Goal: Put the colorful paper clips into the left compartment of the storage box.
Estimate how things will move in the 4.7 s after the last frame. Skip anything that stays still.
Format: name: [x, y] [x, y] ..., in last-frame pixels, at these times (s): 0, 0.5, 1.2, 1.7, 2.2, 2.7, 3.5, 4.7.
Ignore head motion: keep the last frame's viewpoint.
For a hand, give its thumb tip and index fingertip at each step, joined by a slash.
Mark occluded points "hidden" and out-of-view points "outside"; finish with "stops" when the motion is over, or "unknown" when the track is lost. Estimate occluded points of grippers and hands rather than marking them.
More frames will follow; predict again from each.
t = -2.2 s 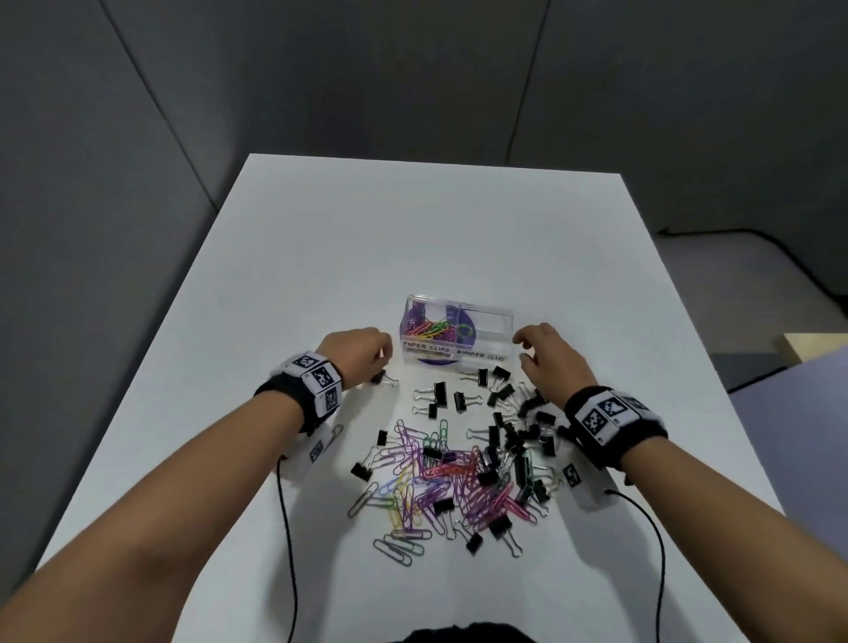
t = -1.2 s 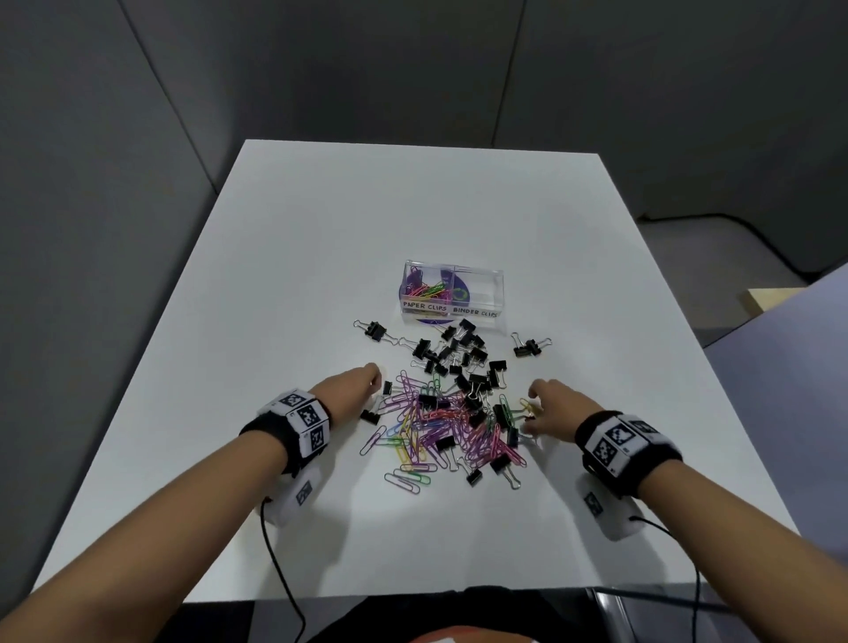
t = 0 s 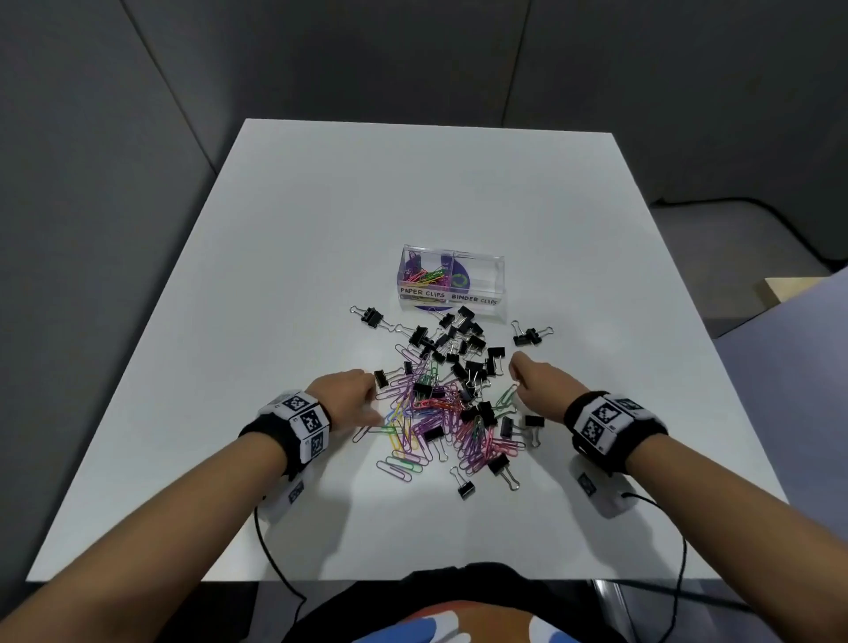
left hand: [384, 414]/[367, 400] [374, 410]/[368, 407] [366, 378]/[375, 375] [368, 389]/[384, 383] [410, 456]/[409, 437] [417, 418]/[414, 408] [405, 401]/[405, 396] [400, 412]/[395, 395]
right hand: [527, 385]/[519, 381] [520, 402]/[502, 390] [513, 373]/[497, 372] [497, 387]/[498, 399] [497, 437]/[503, 428] [494, 412]/[501, 411] [507, 383]/[507, 391] [504, 431]/[505, 404]

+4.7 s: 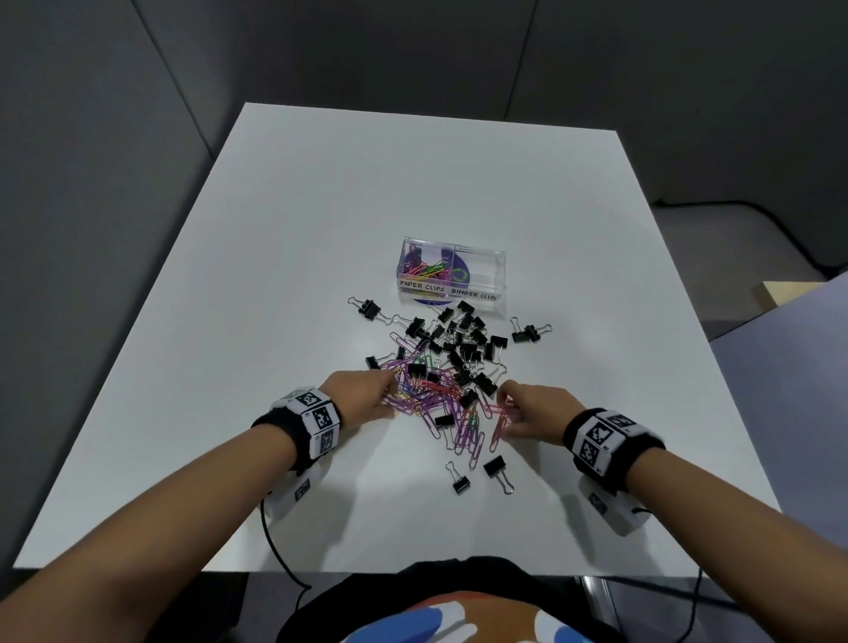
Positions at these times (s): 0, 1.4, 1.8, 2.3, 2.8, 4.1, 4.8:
bunch of colorful paper clips: hidden [382, 282] [396, 236] hidden hidden hidden hidden
bunch of red and pink paper clips: [504, 410] [469, 297] [428, 250] hidden hidden hidden hidden
left hand: [397, 406]/[392, 389] [376, 289]/[373, 305] [390, 235]/[392, 243] [429, 258]/[436, 257] [413, 333]/[420, 324] [399, 348]/[398, 340] [404, 357]/[399, 340]
right hand: [500, 428]/[501, 401] [469, 297]/[469, 300] [429, 248]/[426, 242] [466, 278]/[458, 278] [462, 354]/[456, 333] [447, 377]/[435, 355] [443, 378]/[450, 366]

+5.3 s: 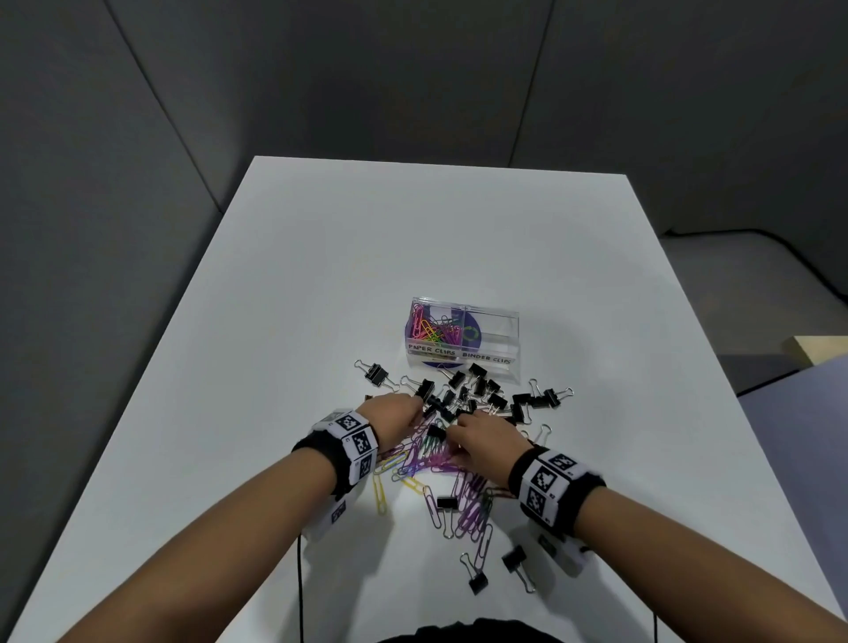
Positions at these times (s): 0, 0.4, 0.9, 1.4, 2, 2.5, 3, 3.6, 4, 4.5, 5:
yellow paper clip: hidden hidden hidden hidden [393, 416] [389, 419] [391, 440] [396, 411] [385, 351] [393, 325] [447, 318]
bunch of purple and pink paper clips: hidden hidden hidden hidden hidden [454, 408] [417, 428] [440, 412] [455, 308] [428, 311] hidden
left hand: [408, 420]/[414, 423] [375, 433]/[387, 432] [397, 450]/[395, 427] [400, 427]/[400, 421] [389, 424]/[381, 431] [387, 419]/[373, 424] [396, 450]/[386, 438] [373, 415]/[382, 404] [367, 346]/[372, 352] [378, 317]/[385, 325] [437, 308]/[439, 309]
right hand: [451, 450]/[450, 438] [476, 431]/[476, 429] [476, 429]/[485, 430] [461, 433]/[456, 430] [453, 441]/[454, 435] [456, 417]/[461, 414] [428, 452]/[414, 438] [434, 413]/[437, 410] [455, 309]/[452, 305] [438, 322]/[425, 304] [472, 321]/[459, 308]

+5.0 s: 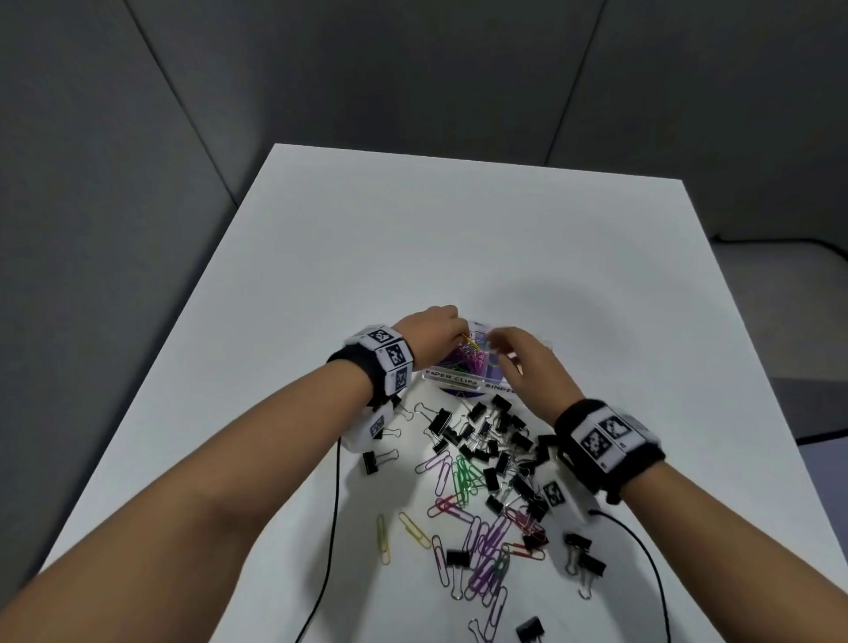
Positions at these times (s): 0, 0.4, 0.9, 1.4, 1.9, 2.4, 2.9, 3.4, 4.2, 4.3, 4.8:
black binder clip: [458, 559] [458, 559] [458, 559] [451, 546] [455, 558] [455, 558] [455, 558] [455, 558] [436, 520] [430, 515] [407, 494]
yellow paper clip: [470, 343] [482, 359] stops
pink paper clip: hidden hidden hidden hidden [474, 576] [474, 576] [474, 576] [474, 576] [474, 576] [474, 576] [481, 557]
left hand: [460, 332]/[462, 331] [467, 363]/[479, 346] [385, 533]/[417, 503] [426, 520]/[435, 499] [422, 500]/[432, 483] [421, 498]/[422, 490] [433, 534]/[425, 510] [413, 505]/[417, 492] [437, 503]/[453, 488] [439, 503]/[455, 485] [478, 546]/[467, 523]
right hand: [499, 352]/[485, 335] [511, 443]/[500, 428] [518, 610]/[479, 576] [491, 577]/[479, 547] [481, 534]/[484, 530] [535, 497]/[522, 506] [522, 534]/[524, 539] [527, 526]/[513, 530] [511, 526]/[514, 530] [527, 517]/[524, 517] [534, 508]/[528, 505]

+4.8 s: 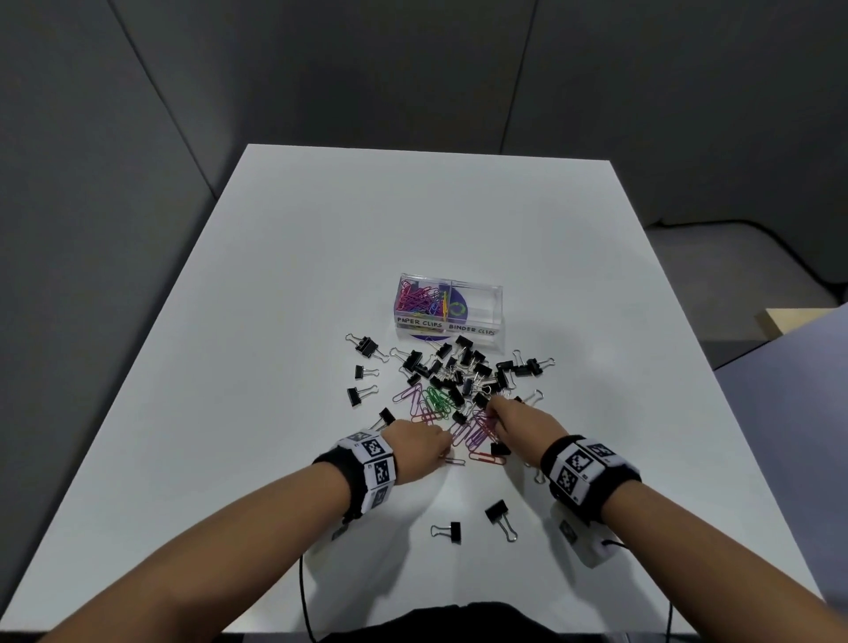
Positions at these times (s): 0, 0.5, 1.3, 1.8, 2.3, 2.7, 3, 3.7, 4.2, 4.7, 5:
bunch of green paper clips: [439, 400] [439, 400] [439, 400] [439, 400] [439, 400] [439, 400] [439, 400] [439, 400] [440, 400] [439, 421] [439, 421]
left hand: [451, 451]/[441, 440] [412, 416]/[423, 415] [425, 408]/[412, 400] [420, 398]/[410, 394] [405, 328]/[398, 327] [396, 283]/[384, 285] [413, 277]/[408, 278] [446, 349]/[428, 347] [437, 398]/[414, 385] [421, 397]/[416, 389] [410, 396]/[413, 392]
right hand: [495, 416]/[490, 417] [484, 397]/[495, 403] [482, 424]/[491, 418] [483, 401]/[492, 404] [439, 286]/[443, 291] [415, 287]/[410, 279] [445, 285]/[437, 271] [498, 399]/[492, 395] [481, 423]/[480, 418] [480, 415]/[478, 416] [483, 409]/[481, 410]

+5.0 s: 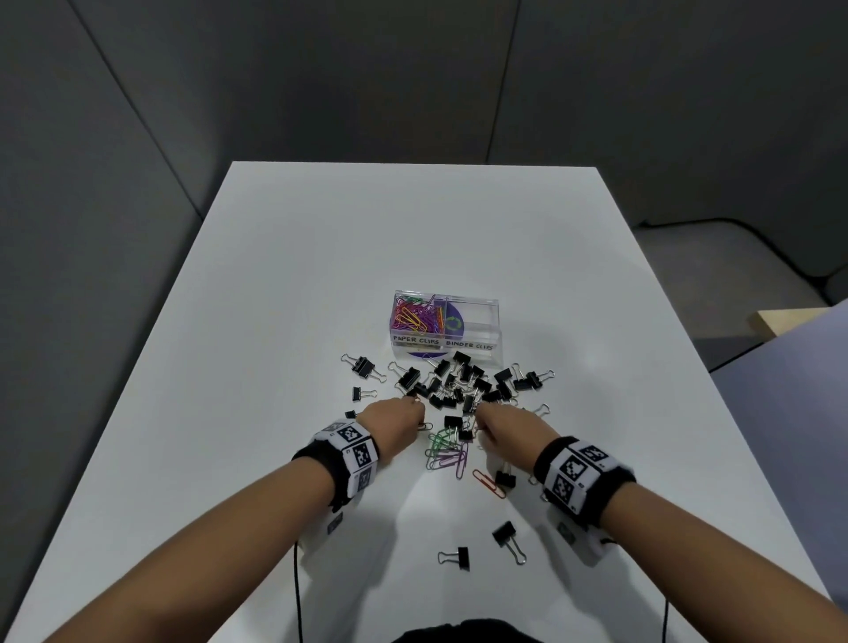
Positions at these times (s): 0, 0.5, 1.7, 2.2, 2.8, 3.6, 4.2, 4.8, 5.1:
black binder clip: [388, 443] [388, 443] [388, 443] [388, 443] [388, 443] [388, 443] [388, 443] [388, 443] [420, 452]
left hand: [409, 417]/[412, 412] [440, 454]/[428, 428] [437, 440]/[433, 418] [431, 435]/[425, 424] [409, 418]/[416, 415] [406, 403]/[396, 395] [399, 413]/[404, 407] [357, 436]/[342, 440] [408, 454]/[397, 455]
right hand: [485, 427]/[483, 429] [485, 480]/[495, 467] [463, 424]/[436, 402] [465, 415]/[456, 401] [463, 419]/[460, 415] [452, 427]/[456, 417] [463, 420]/[458, 412] [464, 456]/[466, 446] [466, 458]/[468, 455]

